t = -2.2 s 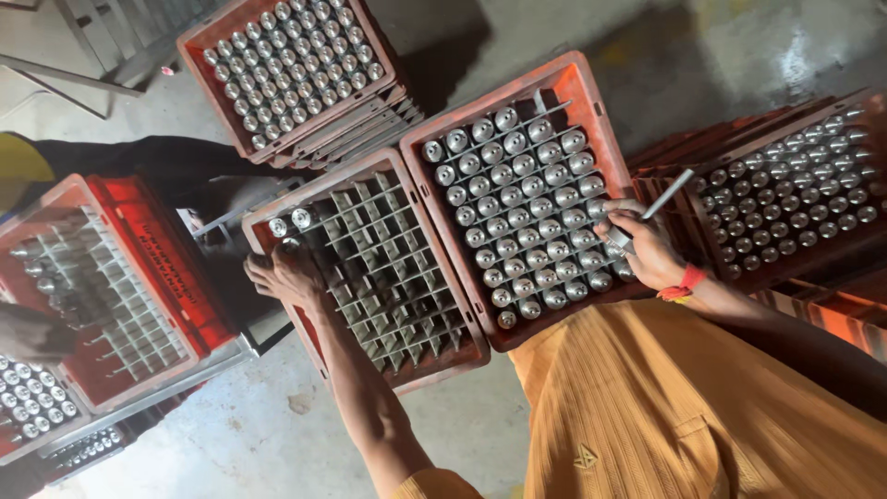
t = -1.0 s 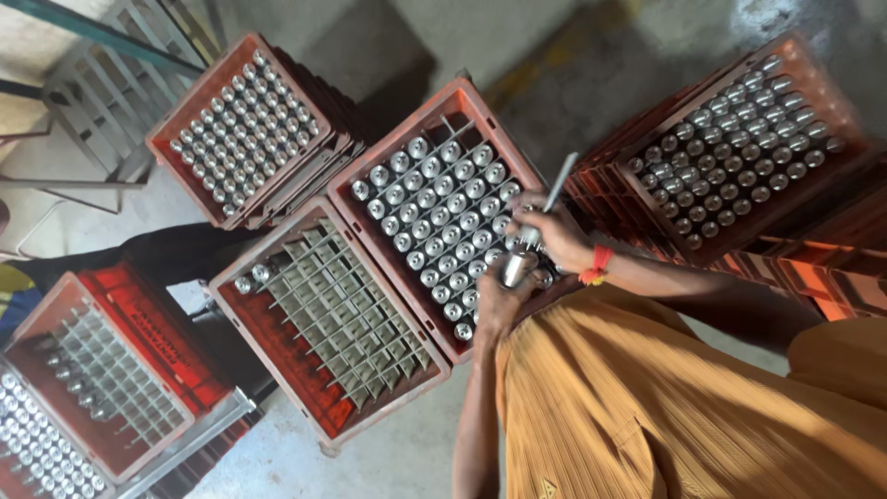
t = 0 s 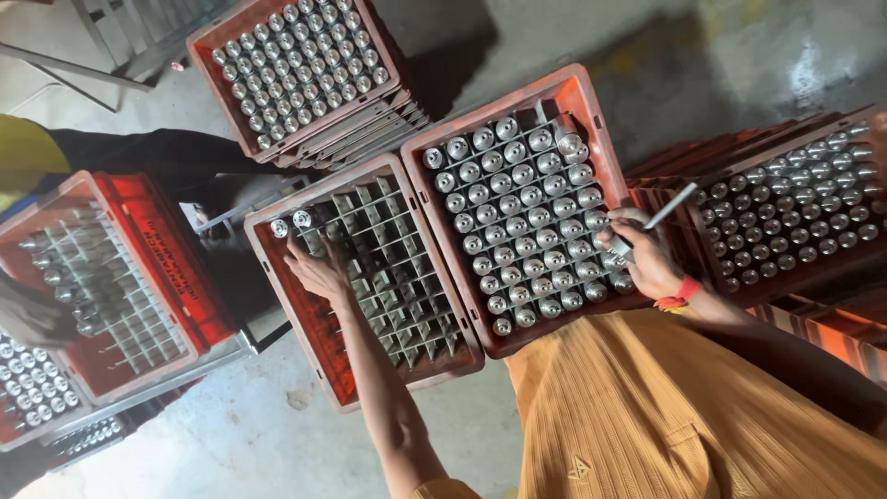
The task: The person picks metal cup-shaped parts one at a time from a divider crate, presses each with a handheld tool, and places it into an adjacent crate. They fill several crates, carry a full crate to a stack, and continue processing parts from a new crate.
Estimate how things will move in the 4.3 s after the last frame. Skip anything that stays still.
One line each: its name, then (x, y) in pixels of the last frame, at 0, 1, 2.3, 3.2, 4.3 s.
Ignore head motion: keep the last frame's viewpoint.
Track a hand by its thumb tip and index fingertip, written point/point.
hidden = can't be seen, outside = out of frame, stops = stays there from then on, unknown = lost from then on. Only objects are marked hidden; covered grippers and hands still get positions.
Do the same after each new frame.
metal hand tool with rod handle: (646, 227) (565, 240) (634, 222) (633, 238) (582, 230)
shiny metal cup: (302, 219) (548, 295) (524, 121) stops
shiny metal cup: (279, 227) (279, 227) (279, 227) (291, 313) (571, 275)
left hand: (322, 232)/(286, 227) (559, 301)/(551, 289) (482, 209)/(477, 200) (313, 306)/(276, 303) (576, 287)/(563, 269)
right hand: (617, 225)/(613, 219) (535, 249)/(530, 242) (605, 215)/(605, 209) (605, 235)/(603, 227) (554, 237)/(550, 227)

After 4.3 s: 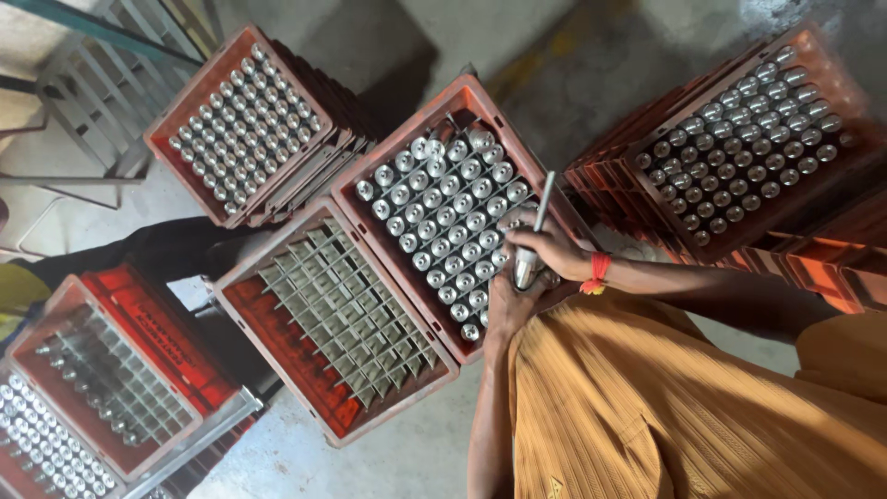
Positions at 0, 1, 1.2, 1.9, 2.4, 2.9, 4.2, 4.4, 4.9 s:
metal hand tool with rod handle: (536, 222) (599, 198) (597, 205) (592, 315) (536, 308) (623, 281) outside outside outside
red divider crate of metal cups: (455, 222) (455, 222) (455, 222) (478, 215) (477, 213) (505, 247) (762, 186) stops
shiny metal cup: (524, 269) (468, 111) (468, 111) (468, 111) (468, 111) hidden hidden hidden hidden
left hand: (544, 278)/(529, 262) (433, 152)/(418, 145) (435, 188)/(429, 185) (477, 320)/(455, 303) (445, 331)/(440, 323) (432, 260)/(389, 247) (680, 267)/(655, 268) (673, 260)/(649, 252) (673, 254)/(652, 251)
right hand: (512, 234)/(506, 226) (572, 199)/(568, 193) (571, 201)/(563, 200) (565, 315)/(562, 331) (479, 314)/(472, 323) (600, 294)/(591, 302) (874, 150)/(886, 126) (873, 155)/outside (880, 147)/outside

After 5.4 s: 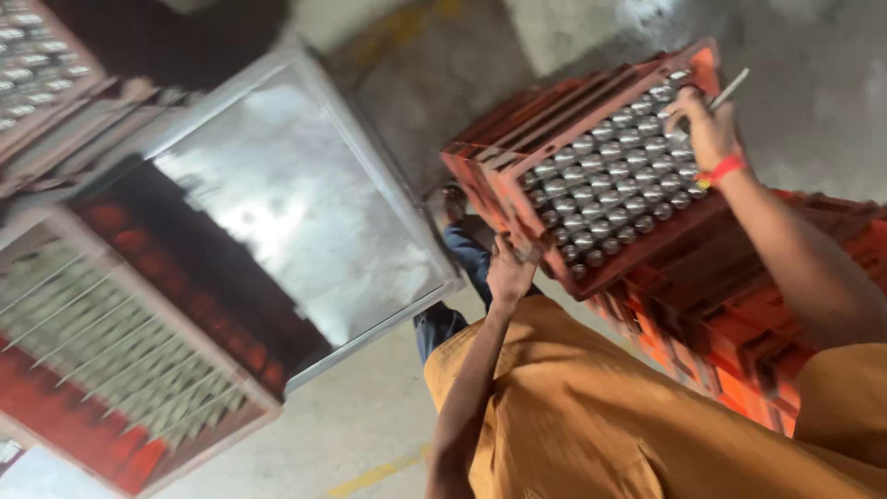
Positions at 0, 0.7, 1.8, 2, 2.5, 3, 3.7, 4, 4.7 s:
metal hand tool with rod handle: (708, 108) (243, 283) (440, 174) (430, 196) (444, 194) (422, 230) (396, 318) (325, 399) (222, 422)
red crate with grey divider grid: (118, 353) (96, 347) (271, 225) (271, 225) (271, 225) (277, 202) (315, 118) (315, 118) hidden
left hand: (540, 245)/(507, 237) (140, 421)/(108, 451) (256, 379)/(273, 342) (266, 337)/(275, 304) (292, 337)/(308, 318) (271, 342)/(244, 337) (392, 425)/(398, 432) (431, 439)/(439, 436) outside
right hand: (681, 82)/(666, 105) (223, 307)/(251, 266) (415, 179)/(434, 192) (409, 208)/(425, 225) (428, 210)/(438, 197) (411, 253)/(421, 230) (385, 333)/(385, 325) (327, 409)/(322, 392) (236, 439)/(240, 416)

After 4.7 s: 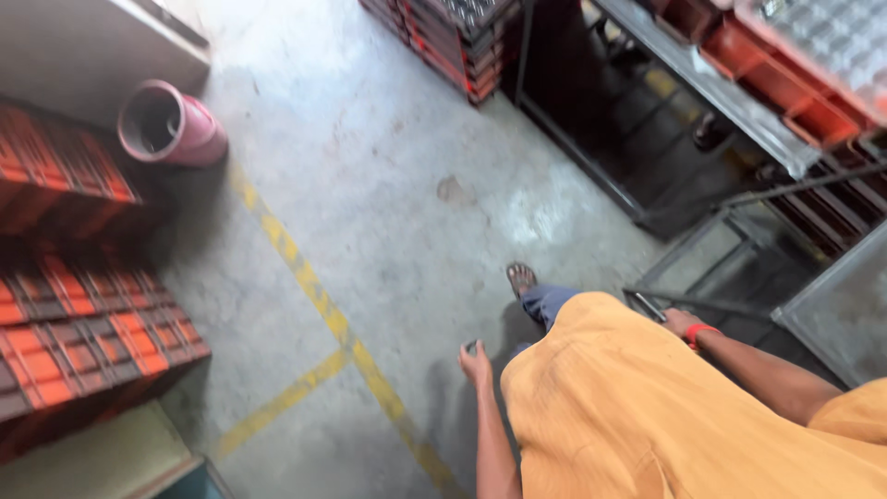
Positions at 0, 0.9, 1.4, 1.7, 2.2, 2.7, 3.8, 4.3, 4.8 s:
metal hand tool with rod handle: (647, 306) (468, 96) (396, 2) (397, 21) (398, 54) (399, 91) (530, 31) (490, 70) (440, 113)
red divider crate of metal cups: hidden outside outside outside outside outside outside outside (466, 33)
left hand: (478, 329)/(466, 332) (303, 103)/(304, 111) (278, 76)/(278, 85) (257, 29)/(258, 39) (246, 20)/(249, 30) outside (373, 30)/(372, 40) outside outside
right hand: (634, 322)/(643, 319) (458, 108)/(468, 117) (383, 4)/(396, 15) outside (345, 21)/(348, 41) (388, 72)/(385, 97) (499, 27)/(507, 44) (481, 51)/(498, 70) (435, 93)/(441, 101)

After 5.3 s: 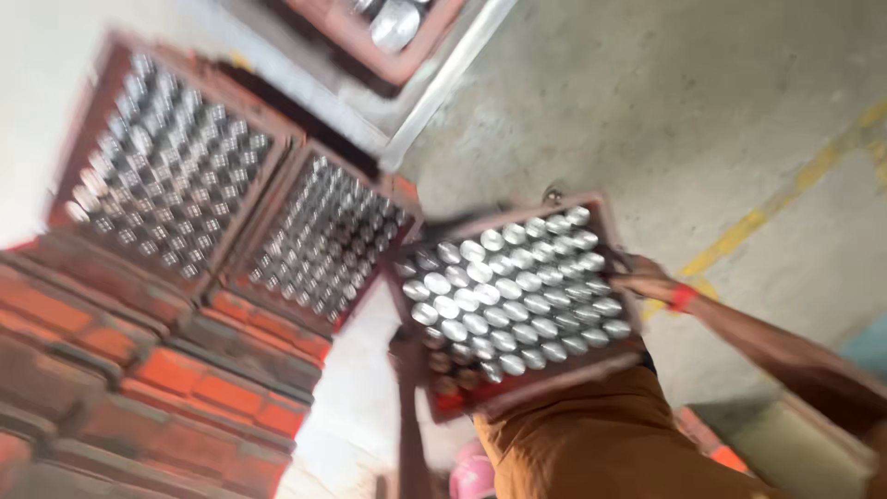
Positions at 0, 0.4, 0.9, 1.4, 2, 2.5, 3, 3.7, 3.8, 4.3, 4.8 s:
metal hand tool with rod handle: (618, 263) (836, 306) outside outside outside outside outside outside outside outside outside
red divider crate of metal cups: (516, 305) (690, 280) (814, 142) outside outside outside outside outside outside outside outside
left hand: (419, 311)/(417, 325) (585, 245)/(556, 230) (733, 47)/(681, 24) outside outside outside outside outside outside outside outside
right hand: (598, 285)/(599, 270) (802, 311)/(802, 308) (884, 217)/(878, 222) outside outside outside outside outside outside outside outside

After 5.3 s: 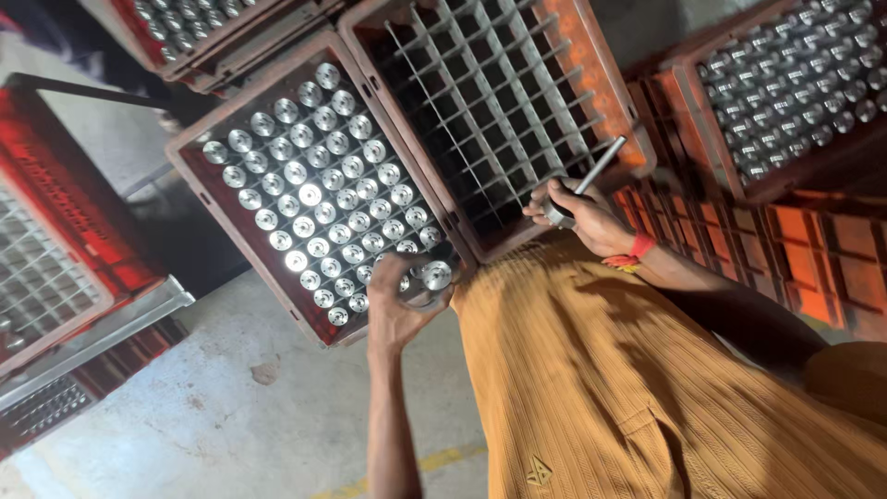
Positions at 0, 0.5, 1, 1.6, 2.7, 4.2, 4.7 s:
metal hand tool with rod handle: (582, 186) (563, 156) (585, 157) (605, 128) (588, 174) (605, 131) (585, 168)
shiny metal cup: (435, 274) (530, 223) (569, 219) (526, 229) (484, 232) stops
shiny metal cup: (431, 237) (431, 237) (431, 237) (431, 237) (427, 243) (500, 222) (504, 219)
left hand: (441, 286)/(425, 265) (559, 227)/(534, 223) (600, 218)/(577, 198) (550, 229)/(526, 223) (434, 261)/(411, 250) (506, 234)/(493, 210) (414, 233)/(385, 226)
right hand: (553, 183)/(542, 195) (529, 164)/(513, 163) (557, 171)/(540, 185) (599, 98)/(581, 118) (574, 147)/(561, 168) (605, 98)/(586, 115) (582, 137)/(567, 152)

